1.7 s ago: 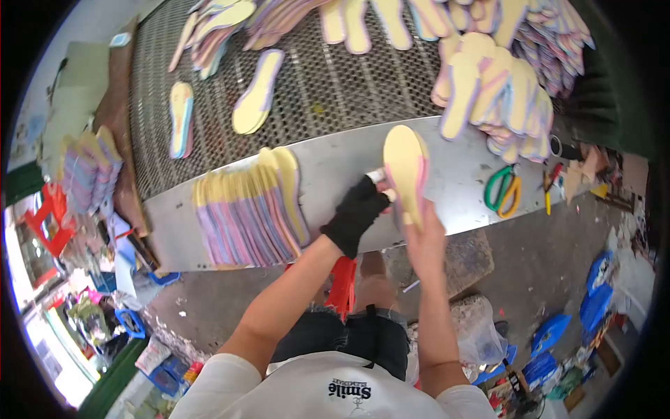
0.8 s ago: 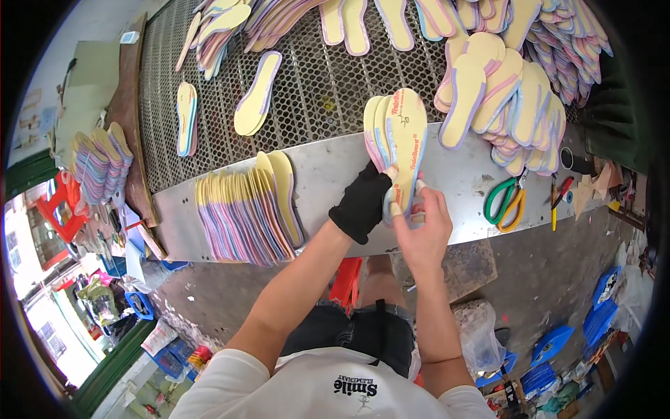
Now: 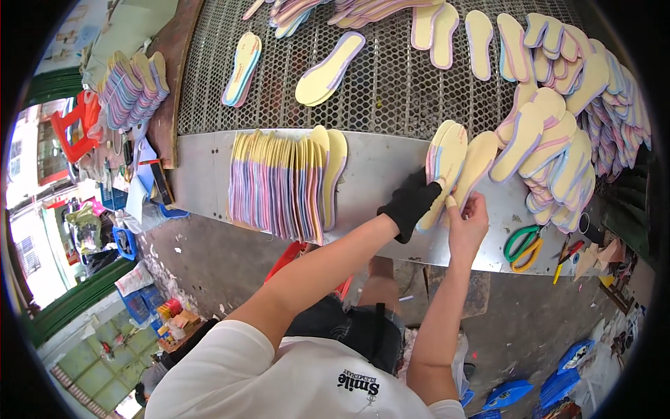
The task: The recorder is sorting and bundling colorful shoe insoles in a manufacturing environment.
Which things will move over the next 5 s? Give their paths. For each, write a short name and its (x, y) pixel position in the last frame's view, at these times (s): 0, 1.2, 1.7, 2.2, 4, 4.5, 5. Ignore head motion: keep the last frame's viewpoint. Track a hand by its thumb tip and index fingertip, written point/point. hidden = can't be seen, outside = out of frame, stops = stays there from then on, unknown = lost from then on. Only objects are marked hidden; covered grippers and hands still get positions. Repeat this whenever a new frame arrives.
large bundle of insoles: (285, 183) (285, 183) (285, 183) (271, 174) (289, 200) (306, 179) (328, 178)
small stack of pink and blue insoles: (444, 168) (381, 71) stops
yellow insole with pink edge: (474, 168) (434, 194) (427, 194) (372, 166) hidden hidden hidden
left hand: (439, 182)/(440, 171) (337, 144)/(345, 138) (303, 28)/outside (325, 223)/(325, 210) (268, 195)/(261, 167) (266, 181)/(259, 164) (230, 168)/(229, 156)
right hand: (449, 202)/(461, 195) (419, 220)/(424, 216) (415, 219)/(418, 215) (374, 202)/(380, 191) (288, 204)/(320, 178) (318, 195)/(368, 172) (452, 224)/(466, 216)

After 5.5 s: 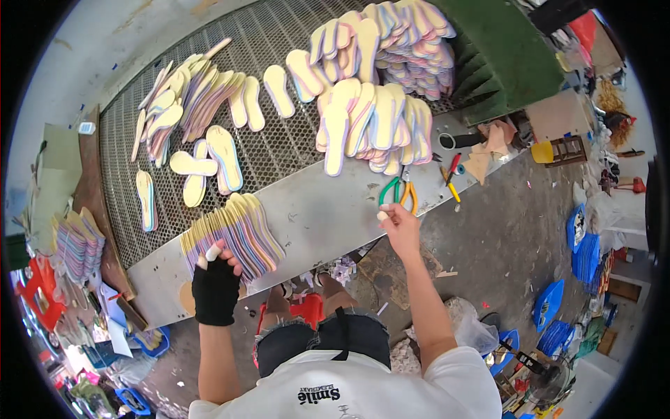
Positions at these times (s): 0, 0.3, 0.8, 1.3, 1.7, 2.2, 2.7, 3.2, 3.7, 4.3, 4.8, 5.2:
large bundle of insoles: (234, 239) (234, 239) (234, 239) (234, 239) (234, 239) (234, 239) (234, 239) (234, 239) (234, 239) (234, 239) (234, 239) (216, 258)
white rubber band: hidden hidden hidden hidden hidden (91, 284) (91, 284) (90, 280) (75, 310) (162, 308) (240, 283) (215, 282)
left hand: (201, 255)/(218, 245) (227, 271)/(234, 268) (280, 304)/(282, 301) (201, 338)/(206, 335) (108, 374)/(101, 355) (88, 304)/(88, 305) (84, 300)/(83, 300) (93, 280)/(94, 281) (81, 309)/(80, 304) (164, 300)/(159, 291) (204, 292)/(194, 283) (196, 286)/(184, 269)
right hand: (383, 218)/(383, 212) (485, 176)/(484, 175) (472, 181)/(468, 179) (257, 269)/(254, 265) (183, 278)/(183, 275) (154, 283)/(155, 281) (170, 290)/(173, 289) (163, 292)/(167, 289) (144, 298)/(146, 294) (167, 317)/(163, 303) (288, 249)/(301, 240) (240, 253)/(246, 245)

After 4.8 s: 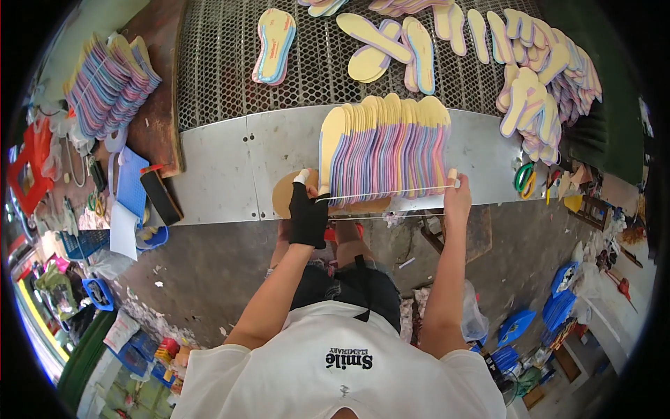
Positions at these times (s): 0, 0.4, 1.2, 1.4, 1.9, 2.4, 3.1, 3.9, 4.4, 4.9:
large bundle of insoles: (385, 150) (372, 152) (375, 152) (384, 168) (328, 131) (77, 78) stops
stack of blue-edged printed insoles: (274, 46) (274, 46) (274, 46) (274, 46) (274, 46) (274, 46) (274, 46) (273, 46) (269, 75) (287, 98)
yellow insole with lilac edge: (375, 38) (375, 38) (375, 38) (375, 38) (375, 38) (375, 38) (375, 38) (438, 61) hidden hidden
white rubber band: (385, 193) (366, 182) (368, 169) (354, 163) (315, 147) (67, 81) stops
left hand: (321, 188)/(309, 172) (316, 177)/(316, 149) (348, 191)/(319, 154) (333, 183)/(292, 135) (295, 171)/(254, 130) (64, 101)/(62, 103) (55, 135)/(46, 131) (277, 61)/(250, 51) (277, 84)/(281, 74) (294, 104)/(297, 97)
right hand: (448, 178)/(456, 175) (416, 161)/(419, 155) (392, 178)/(407, 152) (388, 179)/(408, 145) (356, 149)/(367, 139) (74, 69)/(95, 44) (257, 96)/(272, 76) (433, 79)/(435, 71) (408, 67)/(427, 65) (407, 76)/(414, 67)

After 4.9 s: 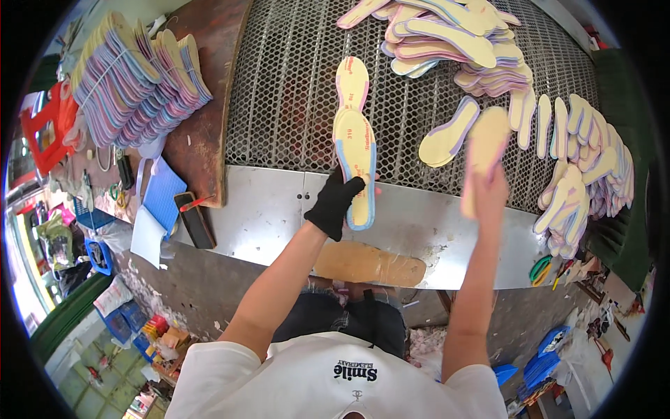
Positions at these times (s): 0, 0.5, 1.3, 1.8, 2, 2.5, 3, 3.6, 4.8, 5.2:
stack of blue-edged printed insoles: (356, 168) (320, 181) (272, 182) (284, 165) (296, 160) (293, 176) (379, 206) (390, 208) stops
small stack of purple-edged insoles: (449, 132) (449, 132) (359, 91) (378, 95) (373, 78) (378, 90) (404, 200) (403, 209) stops
pink-edged printed insole: (352, 88) (352, 88) (352, 88) (352, 88) (352, 88) (381, 117) (416, 203) hidden hidden hidden
yellow insole with purple edge: (543, 126) (543, 126) (543, 126) (543, 126) (543, 126) (543, 126) (543, 126) (543, 126) (556, 120) (542, 113)
left hand: (363, 180)/(365, 165) (330, 198)/(333, 176) (293, 193)/(293, 174) (301, 179)/(296, 161) (311, 172)/(304, 156) (305, 191)/(303, 168) (369, 223)/(353, 200) (319, 193)/(307, 170) (352, 146)/(346, 116) (369, 148)/(362, 120)
right hand: (475, 173)/(483, 162) (431, 170)/(431, 148) (360, 110)/(373, 98) (371, 123)/(383, 114) (366, 105)/(381, 94) (373, 111)/(387, 103) (395, 230)/(405, 218) (518, 121)/(530, 127) (552, 134)/(558, 136) (543, 131)/(550, 126)

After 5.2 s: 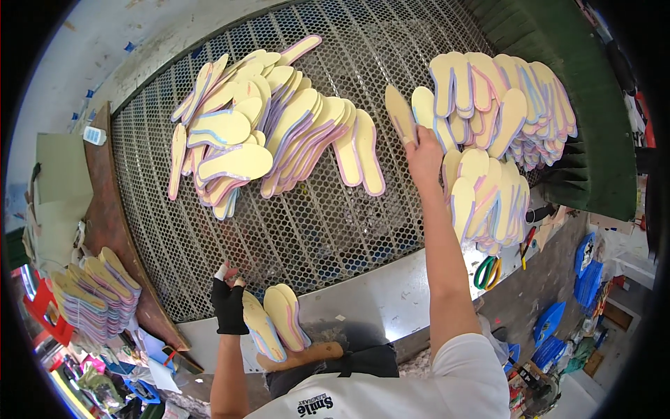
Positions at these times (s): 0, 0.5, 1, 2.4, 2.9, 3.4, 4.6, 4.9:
stack of blue-edged printed insoles: (262, 327) (262, 327) (262, 327) (262, 327) (262, 327) (262, 327) (263, 319) (250, 312)
yellow insole with purple edge: (401, 117) (400, 116) (363, 168) hidden hidden hidden hidden hidden
yellow insole with blue-violet edge: hidden (418, 61) (393, 63) stops
handful of pink-edged insoles: (358, 151) (358, 151) (358, 151) (337, 142) (293, 140) (358, 227) (340, 331) (287, 338)
handful of pink and lilac printed insoles: hidden hidden hidden (274, 124) (222, 174) (269, 279) (248, 309) hidden
left hand: (239, 284)/(225, 264) (248, 283)/(235, 264) (249, 284)/(239, 267) (278, 153)/(257, 142) (234, 197)/(216, 188) (273, 303)/(257, 286) (274, 328)/(251, 323) (273, 328)/(254, 328)
right hand: (407, 143)/(414, 130) (401, 144)/(414, 126) (412, 139)/(420, 146) (333, 147)/(338, 143) (290, 141)/(325, 134) (357, 235)/(361, 225) (333, 337)/(344, 312) (282, 338)/(297, 314)

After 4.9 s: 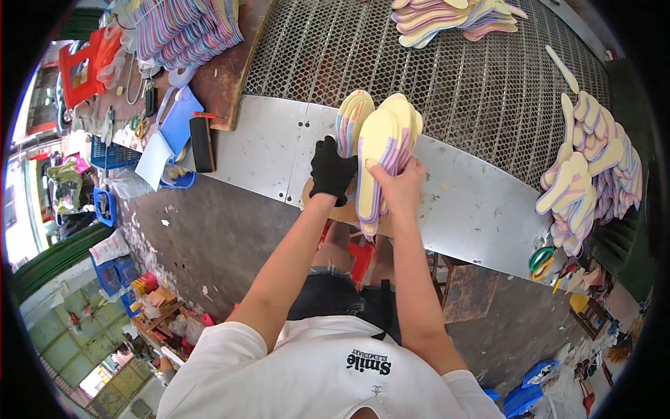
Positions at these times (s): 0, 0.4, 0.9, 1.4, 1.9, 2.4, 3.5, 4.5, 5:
stack of blue-edged printed insoles: (353, 124) (361, 141) (400, 168) (387, 202) (392, 207) (365, 169) (342, 158) stops
handful of pink-edged insoles: (383, 166) (409, 169) (432, 177) (435, 207) (435, 217) (400, 174) (395, 169) stops
handful of mixed pastel insoles: hidden hidden hidden hidden hidden hidden (444, 17) (485, 181) (491, 183)
left hand: (359, 157)/(334, 148) (363, 164)/(344, 148) (400, 183)/(385, 151) (392, 204)/(377, 154) (392, 198)/(400, 170) (376, 172)/(342, 131) (312, 116)/(300, 92) (484, 156)/(473, 129) (492, 141)/(494, 136)
right hand: (373, 166)/(404, 156) (395, 172)/(419, 157) (415, 194)/(439, 170) (450, 176)/(449, 162) (422, 185)/(427, 167) (384, 188)/(419, 169) (440, 7)/(460, 24) (478, 214)/(500, 199) (479, 212)/(498, 196)

